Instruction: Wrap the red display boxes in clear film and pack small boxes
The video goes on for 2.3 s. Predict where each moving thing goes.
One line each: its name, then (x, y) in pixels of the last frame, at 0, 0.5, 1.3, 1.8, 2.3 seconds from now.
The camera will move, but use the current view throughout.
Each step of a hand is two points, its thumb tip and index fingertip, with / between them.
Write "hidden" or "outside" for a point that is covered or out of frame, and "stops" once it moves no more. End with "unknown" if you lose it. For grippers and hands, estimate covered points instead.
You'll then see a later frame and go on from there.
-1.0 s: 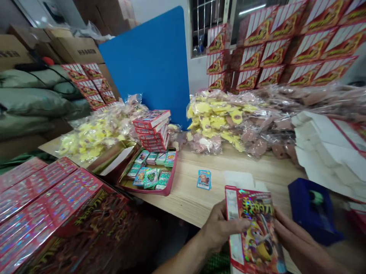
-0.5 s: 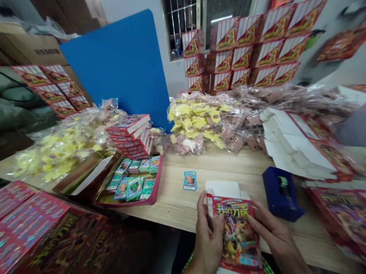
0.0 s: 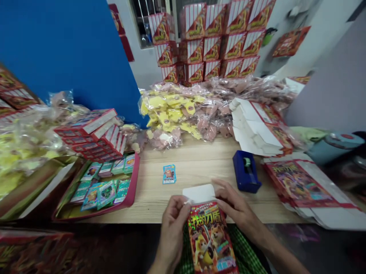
small red printed toy box: (210, 236) (206, 248) (203, 254) (204, 256) (195, 186)
left hand: (190, 204)/(188, 204) (189, 222)/(189, 216) (191, 239)/(194, 222) (192, 233)/(201, 222) (188, 192)/(189, 184)
right hand: (216, 199)/(210, 195) (212, 215)/(214, 220) (212, 224)/(208, 227) (216, 228)/(213, 229) (256, 180)/(255, 181)

